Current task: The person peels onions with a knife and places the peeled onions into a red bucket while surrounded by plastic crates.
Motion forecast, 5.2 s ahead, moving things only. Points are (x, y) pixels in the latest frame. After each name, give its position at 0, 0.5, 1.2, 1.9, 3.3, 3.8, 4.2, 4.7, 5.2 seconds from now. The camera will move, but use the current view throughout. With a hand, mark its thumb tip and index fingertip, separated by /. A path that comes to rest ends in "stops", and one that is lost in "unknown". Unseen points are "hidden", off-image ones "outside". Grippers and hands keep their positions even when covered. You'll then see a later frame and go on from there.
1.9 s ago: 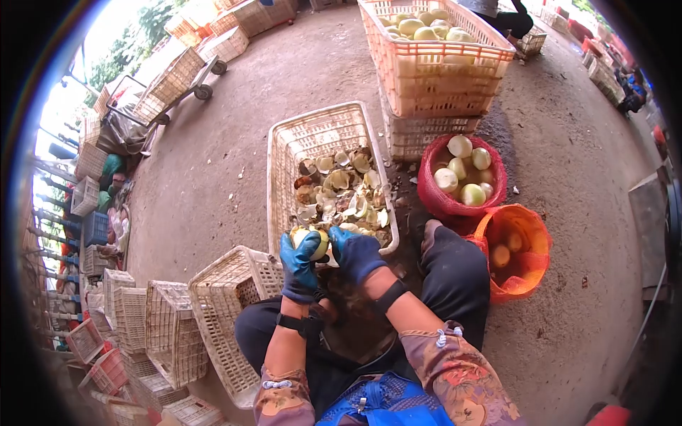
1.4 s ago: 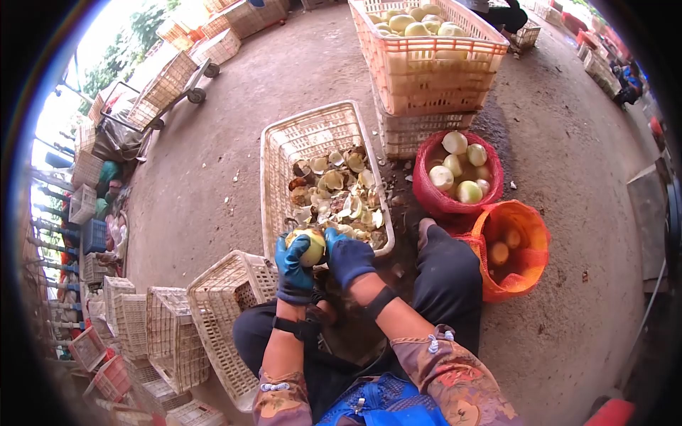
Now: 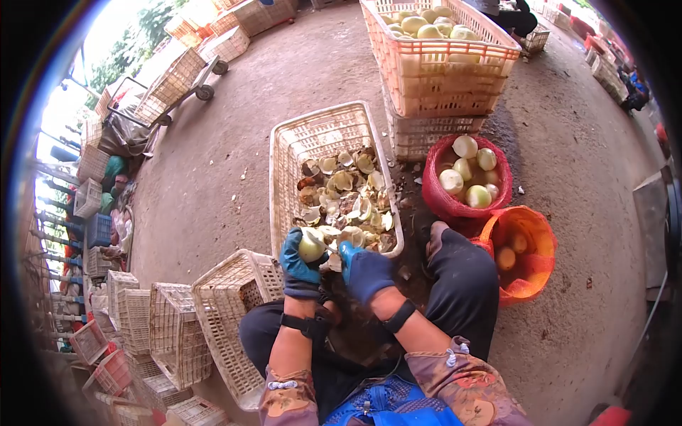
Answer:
pale yellow onion: (310, 245) (308, 245) (305, 248) (327, 243) (335, 262) (326, 261) (333, 262) (319, 253) (318, 254)
small paring knife: (329, 249) (339, 240) (362, 233) (362, 218) (362, 242) (344, 251) (349, 248) (373, 217) (339, 243)
left hand: (294, 233)/(297, 229) (288, 237)/(299, 227) (289, 236)/(298, 230) (330, 248)/(326, 227) (346, 271)/(327, 253) (335, 266)/(324, 244) (343, 265)/(334, 245) (313, 254)/(312, 237) (308, 253)/(312, 241)
right hand: (346, 261)/(343, 252) (338, 252)/(340, 249) (372, 242)/(372, 240) (350, 233)/(347, 231) (364, 244)/(370, 237) (345, 258)/(348, 252) (350, 254)/(354, 243) (370, 232)/(374, 222) (340, 252)/(341, 237)

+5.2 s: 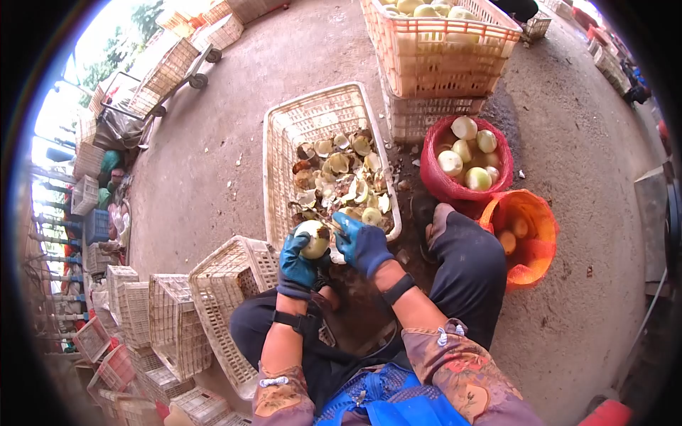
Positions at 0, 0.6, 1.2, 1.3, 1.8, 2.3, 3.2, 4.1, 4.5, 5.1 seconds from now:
small paring knife: (334, 227) (318, 239) (333, 225) (343, 221) (333, 221) (361, 191) (348, 215) (346, 217) (342, 207) (322, 234)
left hand: (302, 237)/(306, 225) (295, 234)/(305, 225) (298, 236)/(308, 228) (299, 235)/(311, 226) (308, 240)/(311, 221) (298, 234)/(314, 224) (295, 236)/(310, 223) (309, 243)/(305, 218) (325, 240)/(308, 211) (328, 246)/(318, 219)
right hand: (335, 236)/(336, 221) (340, 247)/(332, 233) (348, 240)/(345, 228) (350, 235)/(352, 225) (331, 228)/(334, 223) (352, 221)/(356, 206) (350, 226)/(352, 215) (359, 230)/(356, 221) (335, 225)/(329, 217) (348, 241)/(333, 222)

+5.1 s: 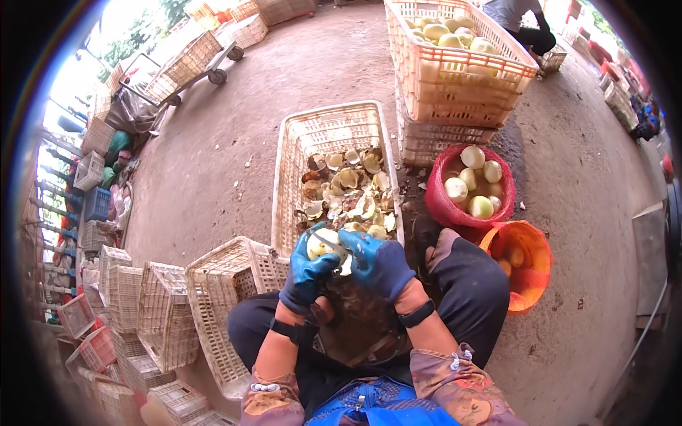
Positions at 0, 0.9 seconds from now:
small paring knife: (331, 244) (362, 235)
right hand: (356, 254)/(343, 234) (372, 246)/(367, 233)

